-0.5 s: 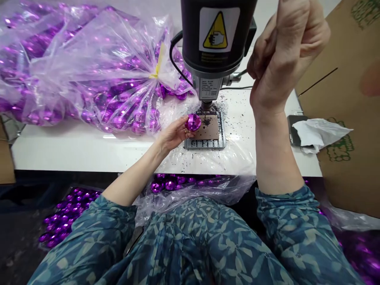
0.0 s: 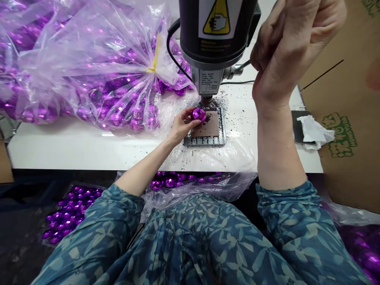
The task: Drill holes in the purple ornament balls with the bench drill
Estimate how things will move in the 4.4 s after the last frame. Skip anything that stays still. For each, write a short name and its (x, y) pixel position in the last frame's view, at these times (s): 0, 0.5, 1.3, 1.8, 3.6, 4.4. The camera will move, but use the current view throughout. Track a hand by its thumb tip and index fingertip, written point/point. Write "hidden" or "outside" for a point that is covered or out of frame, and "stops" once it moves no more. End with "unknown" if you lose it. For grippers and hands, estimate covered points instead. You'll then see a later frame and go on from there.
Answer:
metal drill feed lever: (245, 65) (246, 64) (241, 73) (240, 77) (244, 59) (243, 60)
purple ornament ball: hidden hidden hidden hidden (180, 88) (193, 120)
left hand: (201, 120)/(196, 109) (208, 128)/(203, 114) (209, 127)/(202, 114) (209, 128)/(202, 114) (182, 96)/(185, 91) (188, 116)/(191, 112)
right hand: outside/(271, 28) outside/(268, 41) (278, 40)/(252, 81) (258, 77)/(257, 104) outside outside/(273, 20)

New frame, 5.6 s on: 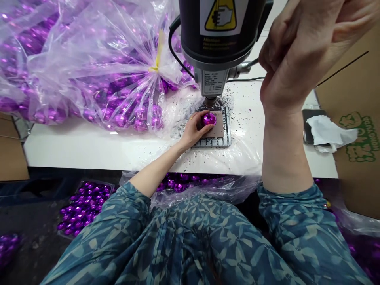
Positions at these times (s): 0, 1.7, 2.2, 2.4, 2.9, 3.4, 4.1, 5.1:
metal drill feed lever: (253, 63) (251, 63) (251, 60) (251, 59) (251, 57) (253, 57) (254, 63) (250, 71)
purple ornament ball: hidden hidden hidden hidden (169, 83) (176, 92) (204, 117) (209, 120)
left hand: (212, 126)/(209, 112) (212, 123)/(204, 111) (192, 189)/(199, 183) (191, 190)/(201, 187) (176, 92)/(178, 84) (176, 85)/(175, 83) (206, 122)/(200, 111) (215, 127)/(207, 114)

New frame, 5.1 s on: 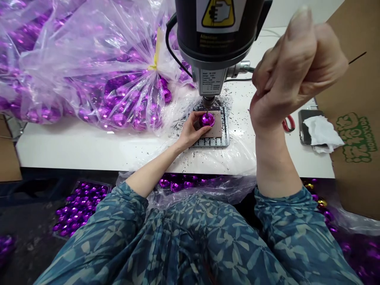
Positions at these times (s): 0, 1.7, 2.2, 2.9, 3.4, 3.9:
metal drill feed lever: (249, 70) hidden (251, 57) (253, 62) stops
purple ornament ball: hidden hidden (168, 92) (193, 116) (205, 115) (207, 120)
left hand: (213, 127)/(205, 114) (196, 180)/(206, 182) (176, 101)/(175, 93) (189, 110)/(189, 107) (204, 118)/(198, 111) (208, 128)/(203, 114)

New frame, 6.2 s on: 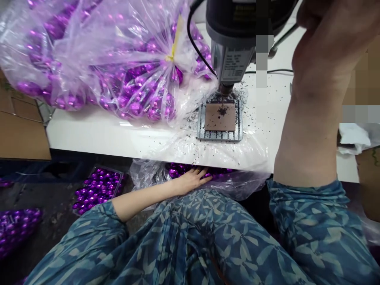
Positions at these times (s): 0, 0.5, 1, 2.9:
purple ornament ball: hidden (175, 76) (192, 89) (221, 113)
left hand: (199, 182)/(211, 178) (186, 79)/(187, 75) (187, 80)/(190, 77) (225, 122)/(219, 106)

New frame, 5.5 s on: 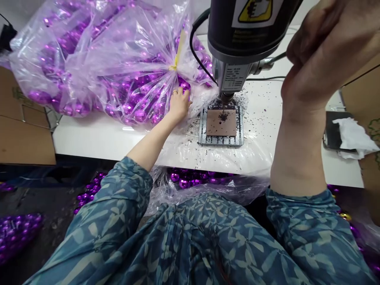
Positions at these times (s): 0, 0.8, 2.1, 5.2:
purple ornament ball: (182, 94) (214, 115) (223, 115) hidden
left hand: (195, 97)/(190, 94) (211, 117)/(209, 109) (221, 124)/(214, 105) (212, 190)/(223, 204)

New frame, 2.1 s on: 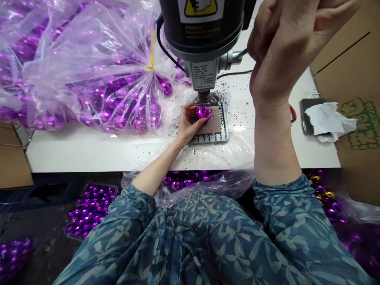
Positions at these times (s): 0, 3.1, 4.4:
purple ornament ball: (166, 89) (166, 89) (192, 115)
left hand: (205, 121)/(196, 103) (203, 188)/(215, 201) (194, 117)/(188, 107)

